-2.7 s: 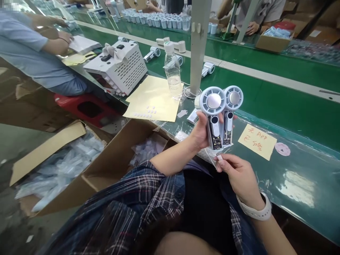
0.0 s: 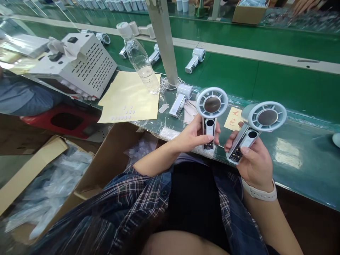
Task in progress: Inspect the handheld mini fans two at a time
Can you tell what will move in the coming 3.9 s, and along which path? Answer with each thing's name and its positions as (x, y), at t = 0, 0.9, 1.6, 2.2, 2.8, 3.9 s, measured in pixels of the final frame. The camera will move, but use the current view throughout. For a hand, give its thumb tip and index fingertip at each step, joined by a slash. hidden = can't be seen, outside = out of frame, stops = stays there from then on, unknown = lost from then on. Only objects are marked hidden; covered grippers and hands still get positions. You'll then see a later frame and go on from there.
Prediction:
light blue handheld mini fan: (211, 117) (208, 115) (192, 127) (217, 124) (217, 130) (222, 129)
light blue handheld mini fan: (256, 127) (254, 131) (285, 150) (241, 136) (248, 136) (251, 140)
left hand: (217, 140)/(215, 124) (214, 130)/(209, 123) (211, 138)/(205, 127) (211, 124)/(214, 122) (226, 149)/(225, 131) (223, 147)/(212, 131)
right hand: (239, 144)/(240, 129) (246, 141)/(238, 126) (250, 151)/(255, 140) (239, 148)/(232, 136) (253, 139)/(234, 133) (257, 139)/(244, 130)

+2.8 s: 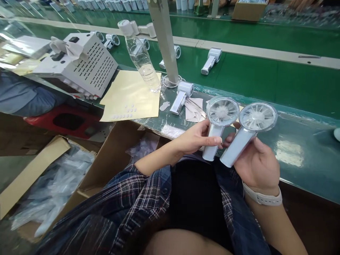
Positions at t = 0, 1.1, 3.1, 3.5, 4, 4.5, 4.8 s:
light blue handheld mini fan: (218, 125) (223, 124) (210, 118) (285, 118) hidden hidden hidden
light blue handheld mini fan: (249, 130) (252, 135) hidden (307, 121) hidden hidden hidden
light blue handheld mini fan: (181, 97) (181, 97) (181, 97) (181, 97) (183, 93) (174, 89) (182, 96)
light blue handheld mini fan: (211, 60) (211, 60) (211, 60) (211, 60) (211, 60) (186, 54) hidden
left hand: (227, 142)/(226, 127) (225, 142)/(213, 127) (209, 138)/(212, 97) (206, 107)/(204, 94) (184, 104)/(180, 97) (178, 91)/(189, 97) (177, 96)/(194, 104)
right hand: (254, 133)/(235, 128) (258, 133)/(245, 125) unknown

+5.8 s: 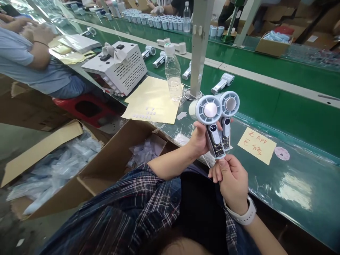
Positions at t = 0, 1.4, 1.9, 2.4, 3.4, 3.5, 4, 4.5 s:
light blue handheld mini fan: hidden hidden hidden (135, 101) (248, 168) hidden (249, 143) (243, 141)
light blue handheld mini fan: (228, 115) (224, 117) (211, 116) (200, 111) (288, 158) (285, 155) (273, 153) (261, 151)
white charging cable: (212, 169) (215, 174) hidden hidden hidden (236, 156) stops
left hand: (194, 121)/(217, 132) (187, 116)/(213, 130) (178, 105)/(205, 128) (174, 102)/(204, 117) (226, 152)/(230, 146) (223, 139)/(228, 139) (236, 161)/(233, 144) (231, 161)/(230, 144)

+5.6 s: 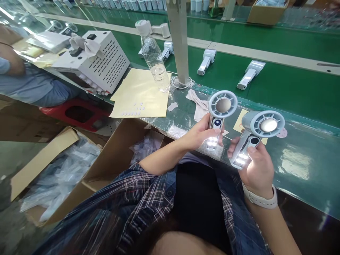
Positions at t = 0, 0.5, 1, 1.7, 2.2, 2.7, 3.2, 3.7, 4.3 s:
light blue handheld mini fan: (219, 118) (216, 114) (223, 110) (227, 120) (234, 124) (222, 124) (224, 121) (245, 119) (259, 121)
light blue handheld mini fan: (257, 135) (258, 135) (247, 134) (253, 137) (259, 137) (255, 136) (256, 141) (283, 133) outside
left hand: (225, 131)/(220, 124) (224, 131)/(217, 121) (232, 133)/(220, 116) (233, 138)/(218, 121) (228, 130)/(225, 124) (233, 138)/(227, 132) (221, 129)/(223, 120) (246, 123)/(229, 119) (276, 110)/(280, 100)
right hand: (246, 144)/(243, 136) (243, 143)/(244, 137) (220, 144)/(233, 136) (265, 139)/(243, 134) (264, 142)/(249, 139) (260, 142)/(243, 134) (265, 144)/(249, 138) (283, 133)/(274, 124) (286, 121)/(318, 99)

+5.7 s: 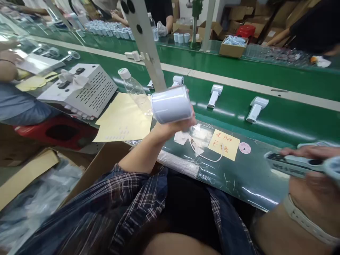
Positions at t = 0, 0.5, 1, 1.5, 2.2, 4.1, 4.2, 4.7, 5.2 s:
light blue handheld mini fan: (171, 106) (249, 129) (283, 153) stops
light blue handheld mini fan: hidden (262, 139) (314, 159) (314, 159) hidden hidden hidden hidden hidden
light blue handheld mini fan: (215, 96) (215, 96) (220, 96) (192, 116) (179, 119) hidden (197, 130) (203, 131) (201, 131)
light blue handheld mini fan: (257, 108) (257, 108) (264, 108) (206, 119) (200, 113) (241, 134) (236, 136) (235, 139) (234, 140)
white charging cable: (210, 159) (210, 159) (210, 159) (210, 159) (184, 162) (206, 161) stops
left hand: (191, 122)/(191, 107) (252, 136)/(244, 116) (220, 105)/(215, 95) (192, 107)/(201, 117) (166, 112)/(193, 125) unknown

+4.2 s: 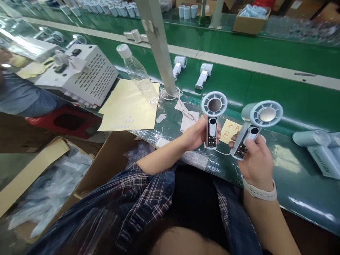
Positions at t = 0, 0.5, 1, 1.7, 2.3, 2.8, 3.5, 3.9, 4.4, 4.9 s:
light blue handheld mini fan: (213, 117) (222, 118) (219, 117) (218, 115) (212, 115) (214, 115) (209, 116) (211, 117) (209, 116) (226, 127)
light blue handheld mini fan: (256, 125) (256, 128) (254, 130) (251, 131) (254, 133) (252, 134) (246, 136) (245, 134) (244, 135) (250, 140)
left hand: (212, 121)/(218, 121) (224, 140)/(219, 124) (222, 140)/(218, 127) (222, 132)/(217, 123) (220, 131)/(212, 121) (220, 132)/(214, 121) (218, 130)/(213, 121) (217, 133)/(214, 121) (216, 128)/(211, 120) (219, 127)/(215, 126)
right hand: (247, 138)/(244, 132) (239, 142)/(244, 136) (239, 144)/(241, 136) (242, 142)/(239, 136) (245, 142)/(241, 136) (244, 143)/(240, 138) (239, 143)/(237, 139) (238, 142)/(236, 139) (239, 142)/(236, 138) (256, 147)/(240, 145)

